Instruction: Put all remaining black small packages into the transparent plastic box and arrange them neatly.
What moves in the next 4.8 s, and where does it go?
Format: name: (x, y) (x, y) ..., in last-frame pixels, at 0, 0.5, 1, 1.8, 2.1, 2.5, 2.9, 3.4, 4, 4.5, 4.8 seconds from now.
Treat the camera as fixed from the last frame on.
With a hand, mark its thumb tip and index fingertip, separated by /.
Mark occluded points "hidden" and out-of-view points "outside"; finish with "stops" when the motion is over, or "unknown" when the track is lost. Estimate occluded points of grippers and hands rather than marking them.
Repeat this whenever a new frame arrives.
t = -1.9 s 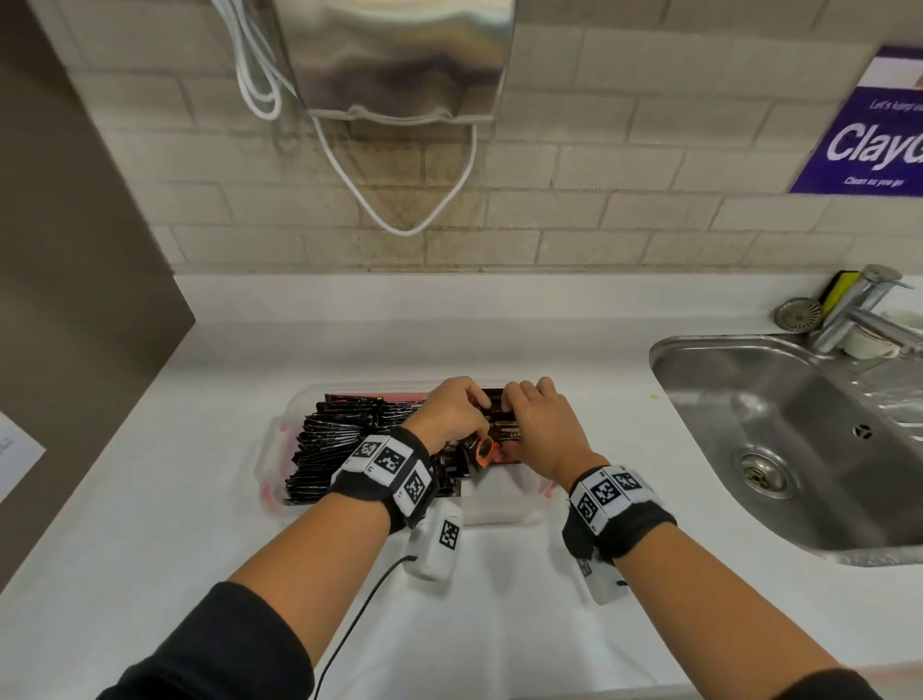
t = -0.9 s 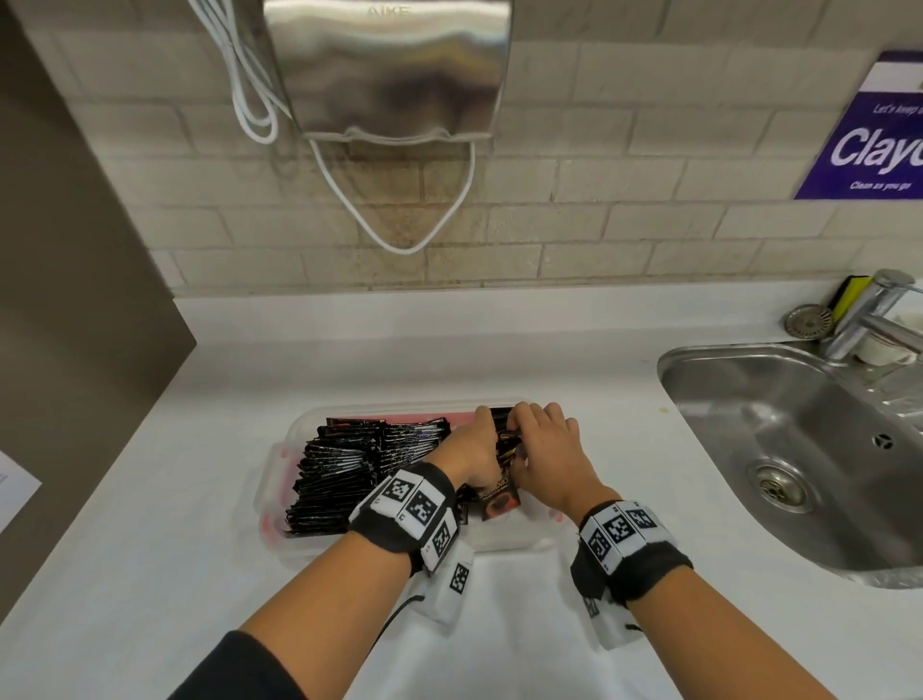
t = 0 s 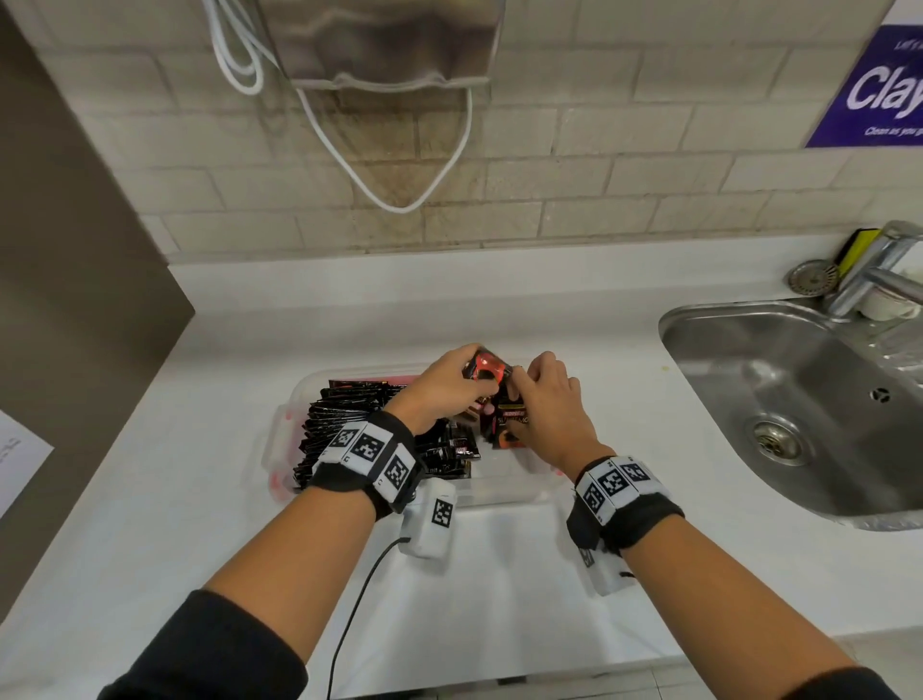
bunch of black coffee sachets: (498, 398) (504, 406) (506, 401) (497, 380) (492, 376) (483, 391) (449, 395) (429, 390) stops
bunch of black coffee sachets: hidden hidden hidden hidden hidden hidden (429, 437) (433, 445) (436, 450) (432, 445) (425, 415)
left hand: (497, 386)/(498, 373) (475, 419)/(484, 396) (507, 434)/(501, 396) (491, 421)/(505, 402) (500, 418)/(508, 396) (492, 417)/(497, 403) (426, 421)/(445, 402) (421, 476)/(434, 444) (419, 472)/(427, 454) (416, 466)/(406, 451) (417, 433)/(437, 417)
right hand: (517, 422)/(517, 391) (520, 420)/(519, 388) (491, 444)/(501, 362) (507, 427)/(498, 358) (498, 436)/(498, 358) (498, 436)/(497, 360) (487, 410)/(474, 386) (447, 481)/(457, 452) (448, 477)/(446, 464) (439, 437)/(437, 434) (431, 399)/(425, 396)

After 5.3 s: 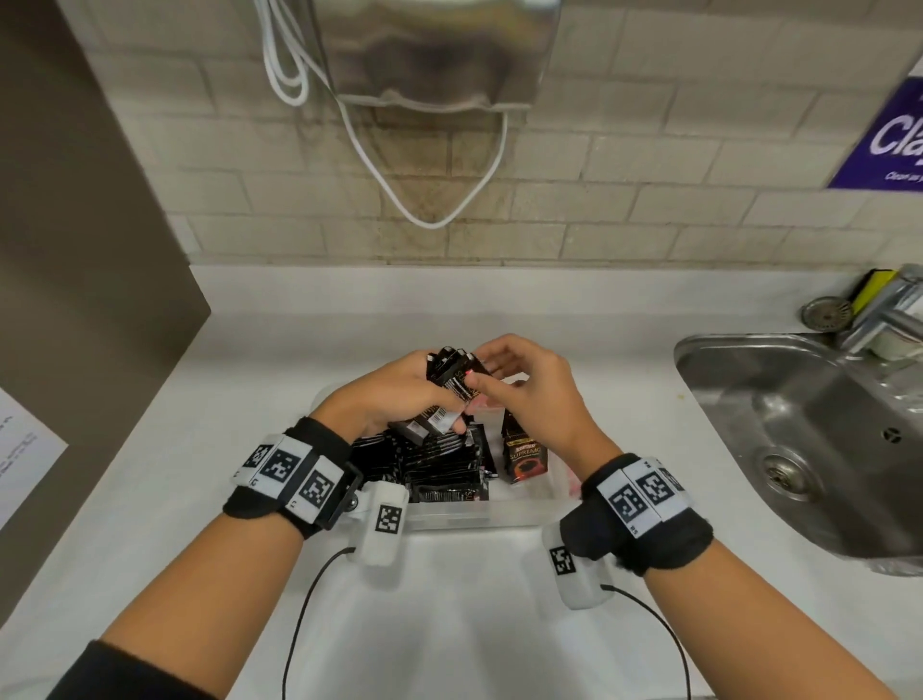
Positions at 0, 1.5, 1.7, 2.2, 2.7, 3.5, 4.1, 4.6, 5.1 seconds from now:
bunch of black coffee sachets: (448, 387) (489, 393) (502, 401) (480, 404) (514, 444) (497, 414) (517, 438) (511, 431) (517, 446)
left hand: (464, 408)/(471, 391) (506, 383)/(494, 358) (506, 386)/(501, 368) (504, 405)/(503, 399) (530, 434)/(538, 429) (507, 385)/(508, 407) (537, 373)/(540, 398) (533, 387)/(512, 388) (532, 410)/(532, 412)
right hand: (469, 377)/(475, 358) (513, 382)/(517, 361) (523, 392)/(521, 370) (543, 451)/(530, 436) (551, 455)/(534, 417) (468, 450)/(499, 382) (512, 432)/(515, 370) (531, 404)/(523, 387) (546, 444)/(537, 441)

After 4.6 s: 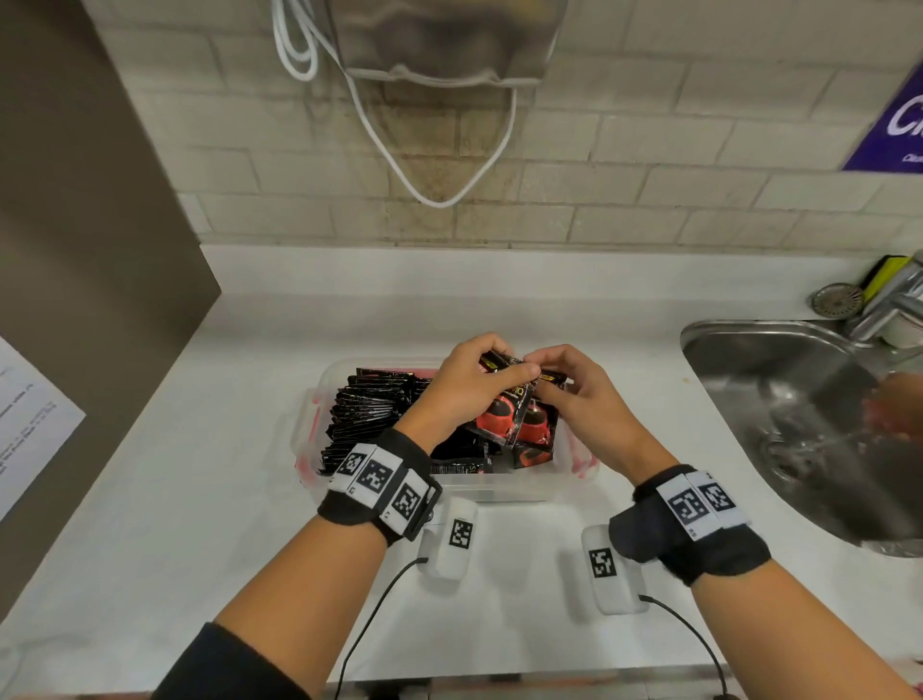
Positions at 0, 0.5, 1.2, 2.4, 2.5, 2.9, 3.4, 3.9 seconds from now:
bunch of black coffee sachets: (515, 406) (521, 422) (539, 421) (534, 440) (533, 439) (533, 441) (534, 439) (534, 429)
left hand: (537, 363)/(517, 364) (537, 386)/(536, 388) (545, 428)/(524, 401) (555, 370)/(519, 370) (545, 353)/(526, 365) (526, 355)/(548, 385) (531, 359)/(549, 378) (525, 354)/(553, 373)
right hand: (536, 380)/(528, 363) (550, 421)/(541, 418) (544, 441)/(534, 403) (542, 450)/(544, 414) (542, 451)/(545, 406) (516, 470)/(523, 366) (523, 459)/(527, 366) (520, 454)/(525, 364)

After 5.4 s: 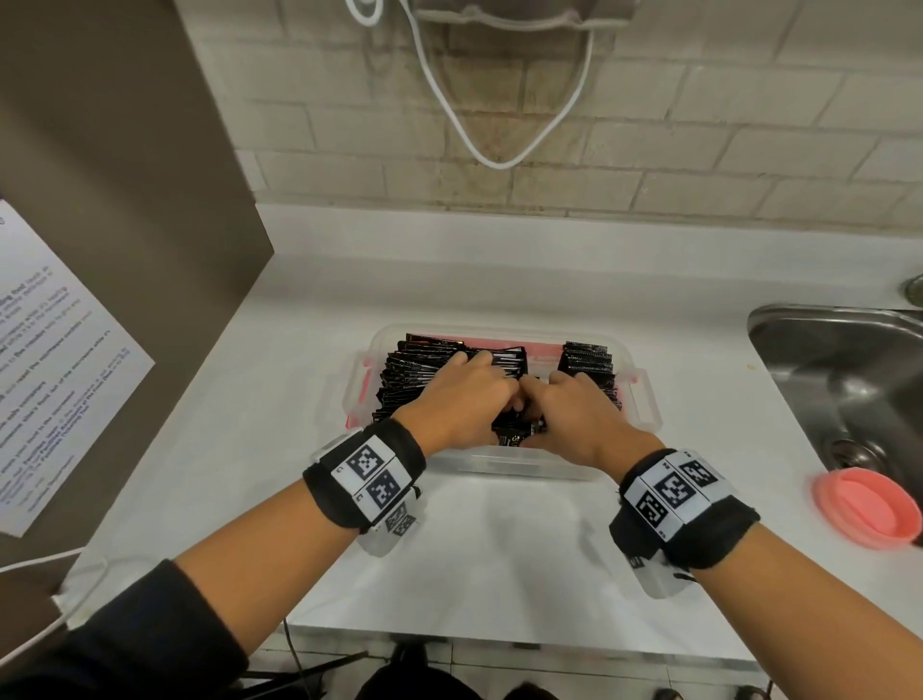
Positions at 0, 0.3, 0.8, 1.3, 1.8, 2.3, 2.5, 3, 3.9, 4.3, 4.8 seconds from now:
bunch of black coffee sachets: (512, 423) (512, 421) (509, 416) (517, 414) (530, 380) (557, 338) (569, 340) (567, 347) (584, 398) (573, 376) (578, 374)
left hand: (508, 429)/(514, 408) (506, 430)/(507, 411) (508, 434)/(502, 405) (511, 438)/(486, 414) (512, 404)/(510, 382) (564, 371)/(569, 332) (579, 365)/(577, 329) (601, 371)/(580, 350) (623, 407)/(605, 410) (599, 388)/(591, 391) (600, 383)/(589, 388)
right hand: (517, 434)/(520, 400) (515, 435)/(518, 407) (511, 431)/(505, 418) (522, 410)/(509, 395) (531, 374)/(526, 339) (572, 353)/(582, 310) (602, 339)/(597, 306) (601, 449)/(601, 402) (610, 434)/(624, 414) (615, 413)/(613, 403) (601, 415)/(606, 416)

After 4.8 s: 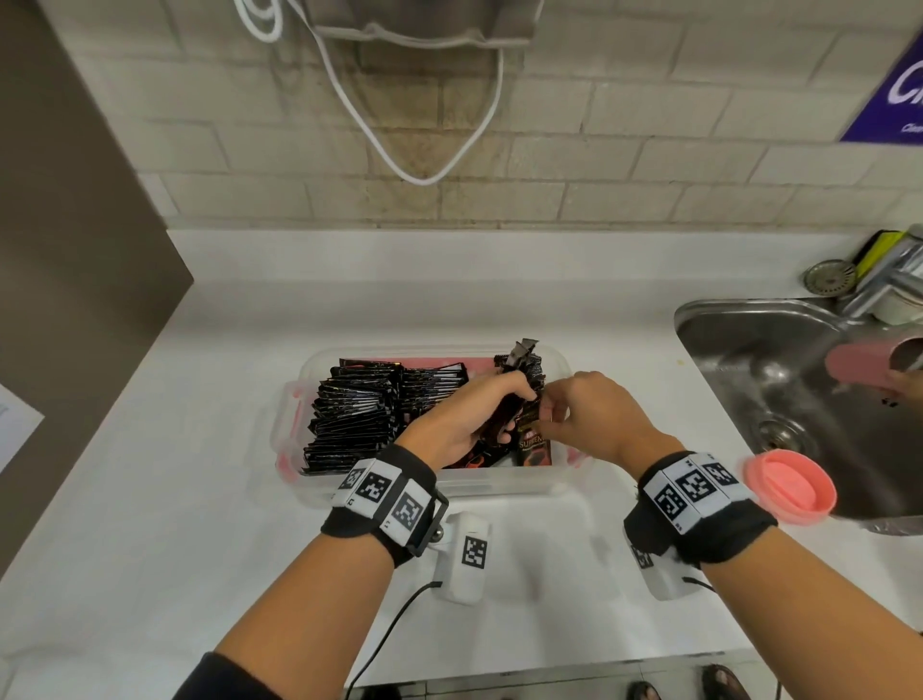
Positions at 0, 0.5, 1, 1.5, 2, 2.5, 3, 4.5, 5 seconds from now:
bunch of black coffee sachets: (513, 387) (496, 374) (506, 385) (484, 356) (515, 427) (504, 408) (518, 409) (520, 393) (523, 391)
black sachet with red cup print: hidden hidden hidden (546, 372) (573, 373) (566, 391) (572, 405) hidden hidden
left hand: (536, 394)/(526, 400) (529, 386)/(511, 366) (534, 412)/(520, 379) (513, 398)/(502, 380) (531, 452)/(526, 452) (523, 427)/(529, 413) (540, 422)/(549, 414) (534, 386)/(525, 383) (531, 392)/(529, 371)
right hand: (542, 425)/(547, 426) (540, 417)/(550, 431) (522, 392)/(518, 386) (561, 363)/(559, 354) (593, 361)/(591, 352) (583, 380)/(580, 367) (583, 393)/(584, 383) (550, 444)/(546, 426) (551, 433)/(549, 393)

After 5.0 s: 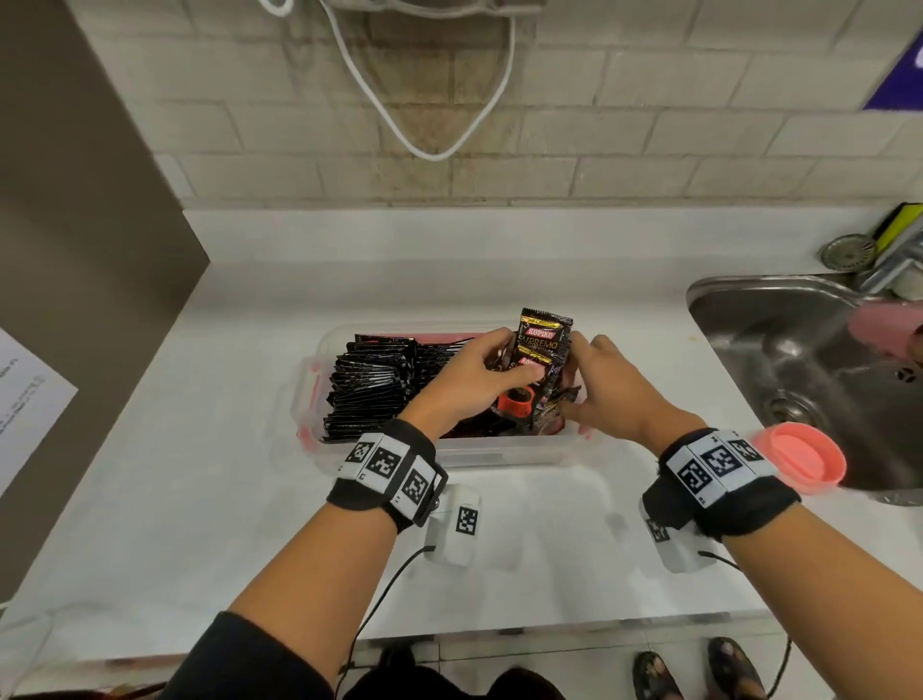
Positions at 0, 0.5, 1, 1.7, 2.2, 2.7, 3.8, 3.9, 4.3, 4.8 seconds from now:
bunch of black coffee sachets: (535, 364) (549, 373) (545, 396) (541, 407) (551, 413) (547, 399) (529, 405) stops
left hand: (544, 364)/(542, 343) (557, 377)/(547, 349) (539, 419)/(540, 389) (516, 329)/(520, 369) (504, 382)/(507, 366) (562, 422)/(517, 393) (517, 407)/(504, 392) (523, 432)/(501, 402) (515, 425)/(509, 388) (501, 428)/(473, 428)
right hand: (563, 405)/(561, 366) (557, 406)/(558, 349) (561, 414)/(554, 379) (532, 423)/(540, 383) (538, 407)/(553, 401) (554, 355)/(551, 358) (530, 381)/(527, 336) stops

